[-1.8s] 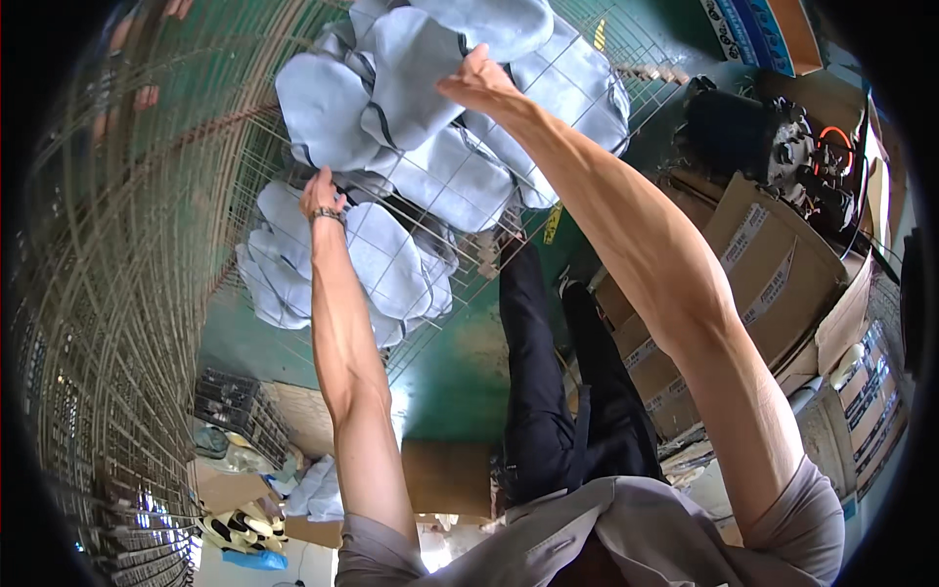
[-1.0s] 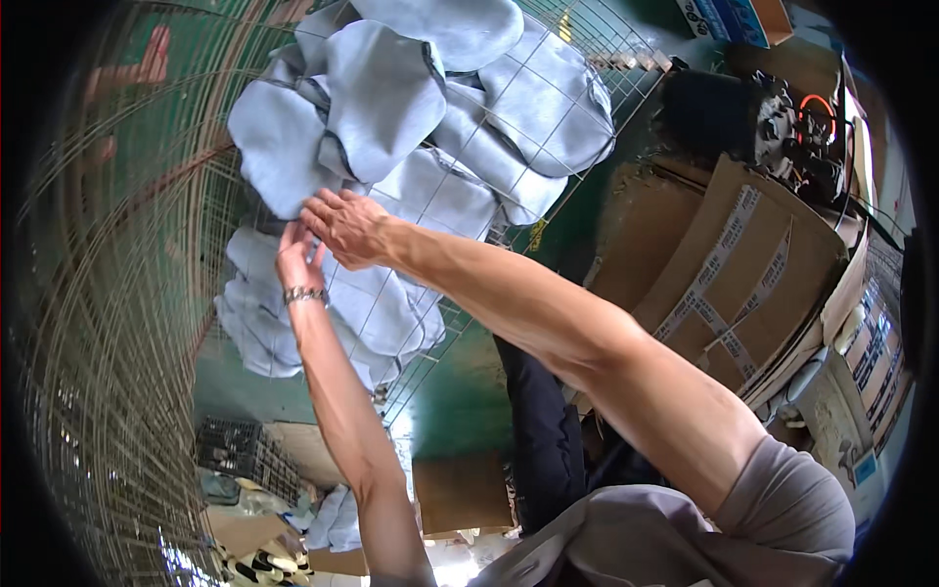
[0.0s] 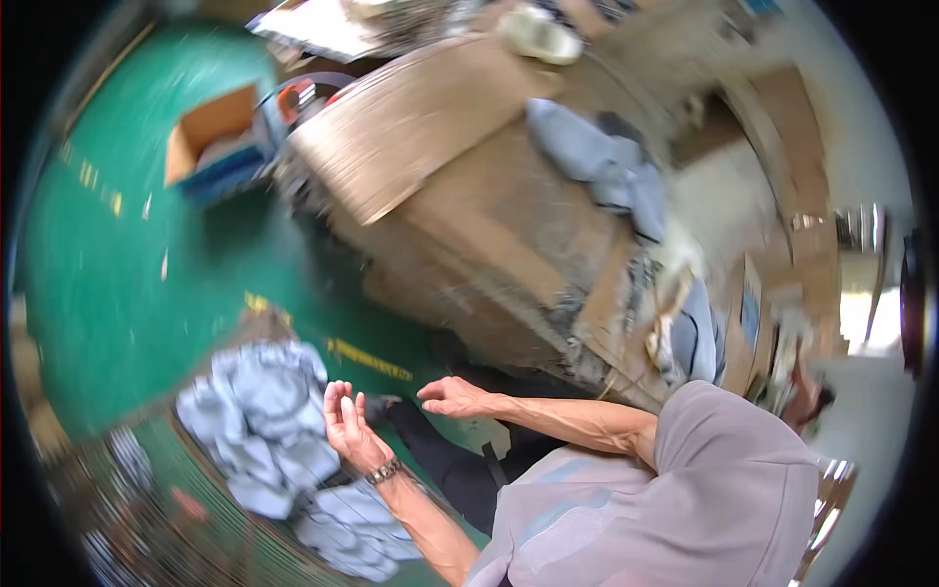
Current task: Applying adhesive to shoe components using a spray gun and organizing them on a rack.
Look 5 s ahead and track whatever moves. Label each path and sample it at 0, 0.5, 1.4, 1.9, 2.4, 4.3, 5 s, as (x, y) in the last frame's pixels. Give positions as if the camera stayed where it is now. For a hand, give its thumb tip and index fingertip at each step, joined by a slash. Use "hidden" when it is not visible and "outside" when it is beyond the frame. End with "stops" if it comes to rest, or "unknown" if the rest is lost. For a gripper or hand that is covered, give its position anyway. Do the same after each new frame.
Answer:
bunch of grey fabric shoe uppers: (599, 158) (599, 158) (535, 199) (309, 470) (306, 412) (298, 413) (298, 413)
left hand: (350, 397)/(336, 384) (586, 186)/(566, 195) (532, 257)/(483, 241) (308, 524)/(306, 525) (337, 441)/(349, 443) (461, 491)/(449, 475) (495, 551)/(483, 536)
right hand: (433, 403)/(424, 393) (665, 245)/(653, 250) (700, 256)/(693, 243) (317, 418)/(317, 402) (299, 370)/(314, 357) (525, 418)/(514, 408) (600, 484)/(596, 487)

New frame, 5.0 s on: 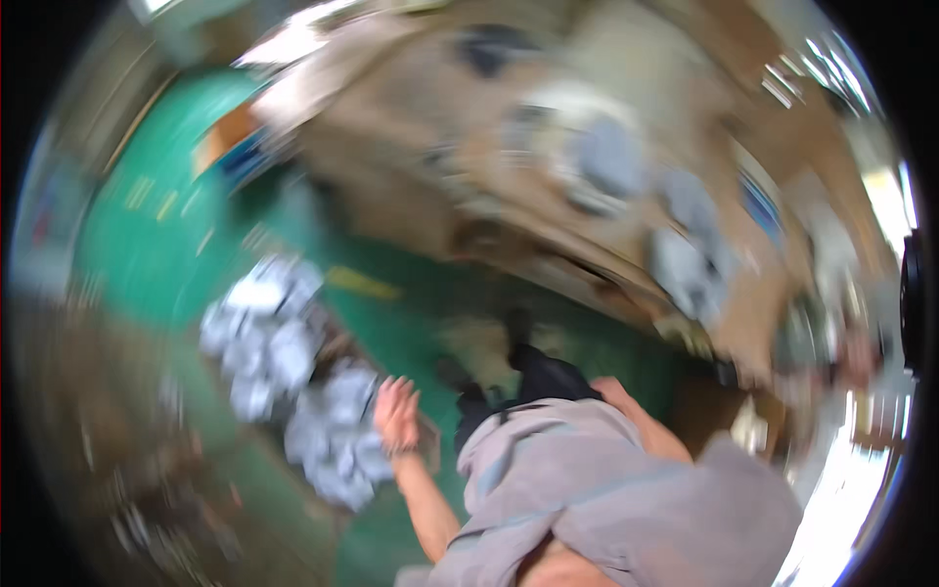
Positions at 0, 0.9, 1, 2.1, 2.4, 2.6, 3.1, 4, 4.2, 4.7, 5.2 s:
bunch of grey fabric shoe uppers: (681, 273) (690, 280) (693, 276) (432, 325) (317, 435) (323, 437) (386, 395) stops
left hand: (396, 395)/(391, 380) (679, 280)/(661, 280) (684, 277)/(665, 276) (409, 396)/(407, 378) (352, 488)/(348, 483) (366, 487)/(370, 483) (430, 420)/(450, 414) (444, 425)/(468, 427) (459, 428)/(450, 431) (447, 441)/(439, 435) (580, 290)/(574, 277)
right hand: (592, 384)/(589, 389) (712, 307)/(697, 312) (713, 305)/(697, 309) (502, 277)/(494, 267) (320, 396)/(326, 384) (327, 415)/(332, 402) (382, 379)/(392, 356) (390, 410)/(389, 409) (404, 386)/(406, 384) (525, 328)/(520, 324) (655, 277)/(646, 281)

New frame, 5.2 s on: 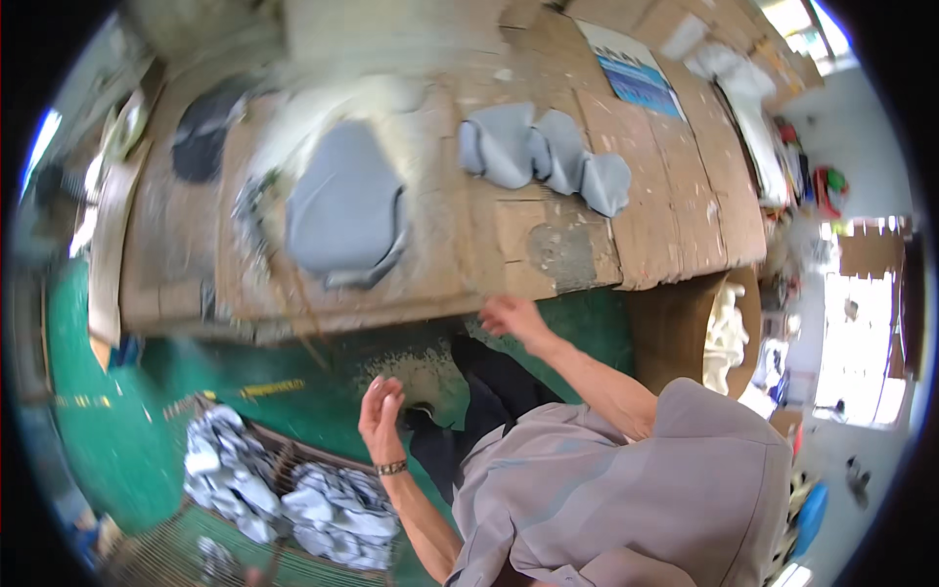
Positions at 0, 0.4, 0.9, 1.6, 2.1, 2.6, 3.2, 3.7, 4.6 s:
bunch of grey fabric shoe uppers: (549, 153) (549, 153) (548, 150) (462, 87) (244, 536) outside (330, 541) (338, 543) (325, 543)
left hand: (389, 397)/(381, 379) (495, 179)/(462, 184) (489, 165)/(465, 170) (385, 173)/(318, 158) outside outside (379, 542)/(395, 537) (380, 547)/(396, 542) outside
right hand: (490, 302)/(485, 308) (599, 202)/(589, 211) (574, 186)/(575, 192) (688, 66)/(650, 48) (202, 451)/(197, 447) outside/(265, 581) (309, 526)/(312, 513) (346, 556)/(356, 553) (325, 521)/(331, 515)

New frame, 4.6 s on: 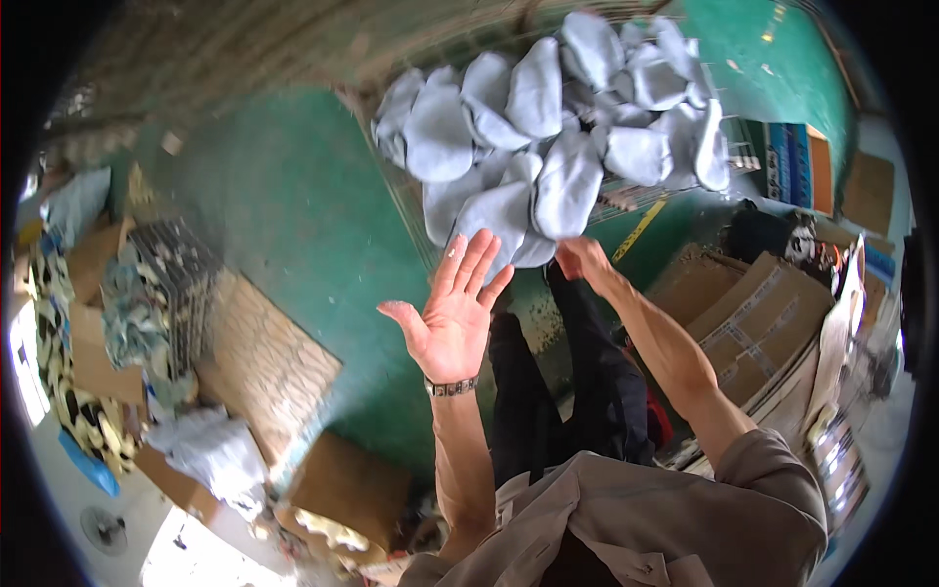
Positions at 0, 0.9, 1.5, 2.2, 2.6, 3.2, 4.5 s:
left hand: (372, 314)/(452, 243) (720, 539)/(715, 494) (704, 556)/(707, 530) (711, 478)/(726, 487) (721, 480)/(731, 491) (715, 464)/(721, 471) (724, 485)/(740, 481)
right hand: (556, 242)/(551, 252) (633, 511)/(632, 501) (680, 547)/(682, 548) stops

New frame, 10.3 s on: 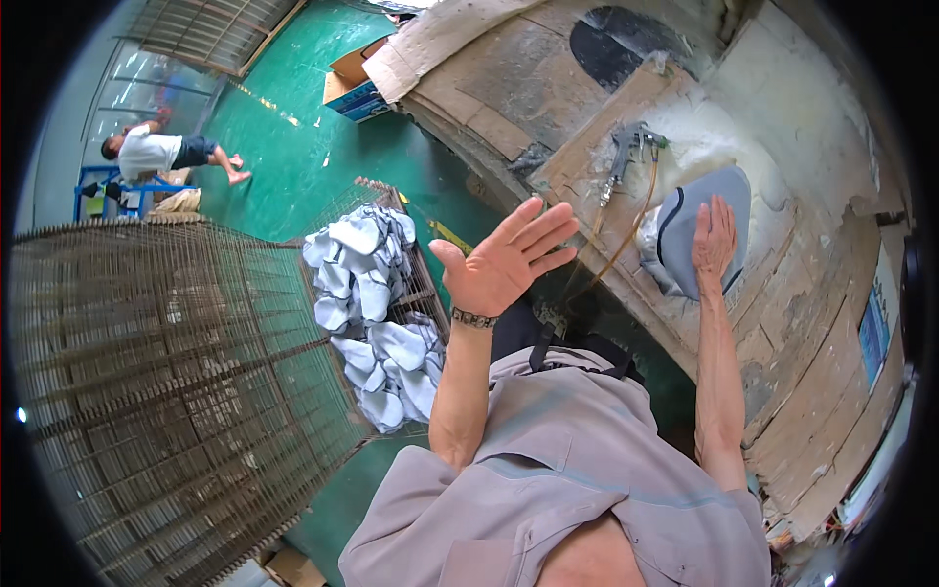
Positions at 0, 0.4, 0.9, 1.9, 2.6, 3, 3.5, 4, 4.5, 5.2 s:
left hand: (440, 242)/(546, 196) (406, 235)/(425, 187) (381, 238)/(360, 190) (366, 251)/(347, 224) (415, 207)/(411, 180) (403, 217)/(400, 189) (409, 219)/(409, 191) (418, 217)/(417, 190) (425, 211)/(426, 183) (408, 230)/(407, 204)
right hand: (705, 210)/(718, 197) (537, 209)/(543, 195) (380, 238)/(379, 230) (424, 198)/(424, 205) (603, 172)/(578, 179) (601, 191)/(579, 193) (602, 189)/(599, 195) (618, 171)/(612, 164) (597, 188)/(610, 164) (602, 191)/(622, 165)

